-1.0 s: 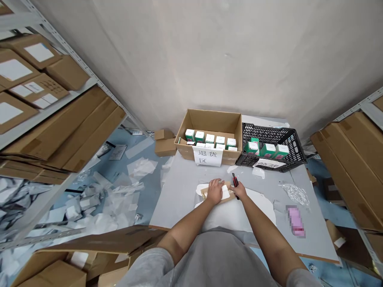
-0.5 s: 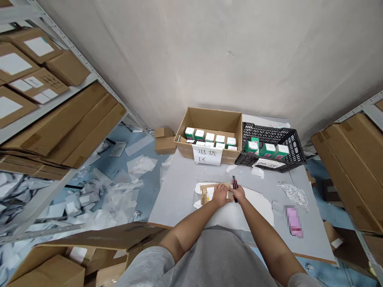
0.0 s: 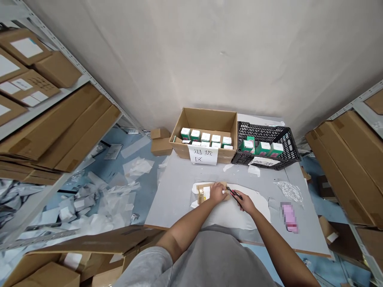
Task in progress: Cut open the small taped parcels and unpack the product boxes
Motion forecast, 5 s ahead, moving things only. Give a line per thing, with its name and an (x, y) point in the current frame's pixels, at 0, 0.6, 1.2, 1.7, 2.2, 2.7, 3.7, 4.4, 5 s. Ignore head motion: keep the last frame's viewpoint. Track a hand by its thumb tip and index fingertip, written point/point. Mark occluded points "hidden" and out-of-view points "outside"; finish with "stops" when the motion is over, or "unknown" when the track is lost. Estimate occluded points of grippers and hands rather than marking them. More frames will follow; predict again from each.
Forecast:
red and black utility knife: (236, 196) (236, 197) (242, 200) (242, 200) (240, 208) stops
left hand: (227, 192)/(224, 192) (226, 193)/(225, 192) (220, 193)/(220, 186) (214, 198)/(211, 183) (202, 195)/(196, 185) (202, 191)/(201, 179) (207, 194)/(204, 181) (206, 193)/(202, 180) (207, 189)/(203, 182)
right hand: (234, 196)/(232, 191) (234, 197)/(232, 192) (241, 198)/(239, 194) (242, 206)/(241, 195) (218, 196)/(217, 185) (219, 200)/(218, 192) (217, 202)/(215, 197) (219, 196)/(221, 182) (222, 189)/(222, 181)

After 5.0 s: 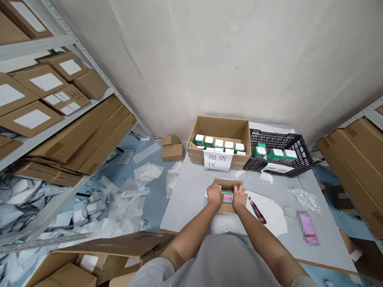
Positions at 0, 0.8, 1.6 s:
left hand: (221, 194)/(216, 187) (207, 188)/(209, 184) (216, 197)/(217, 182)
right hand: (236, 195)/(235, 186) (248, 197)/(247, 192) (237, 205)/(236, 184)

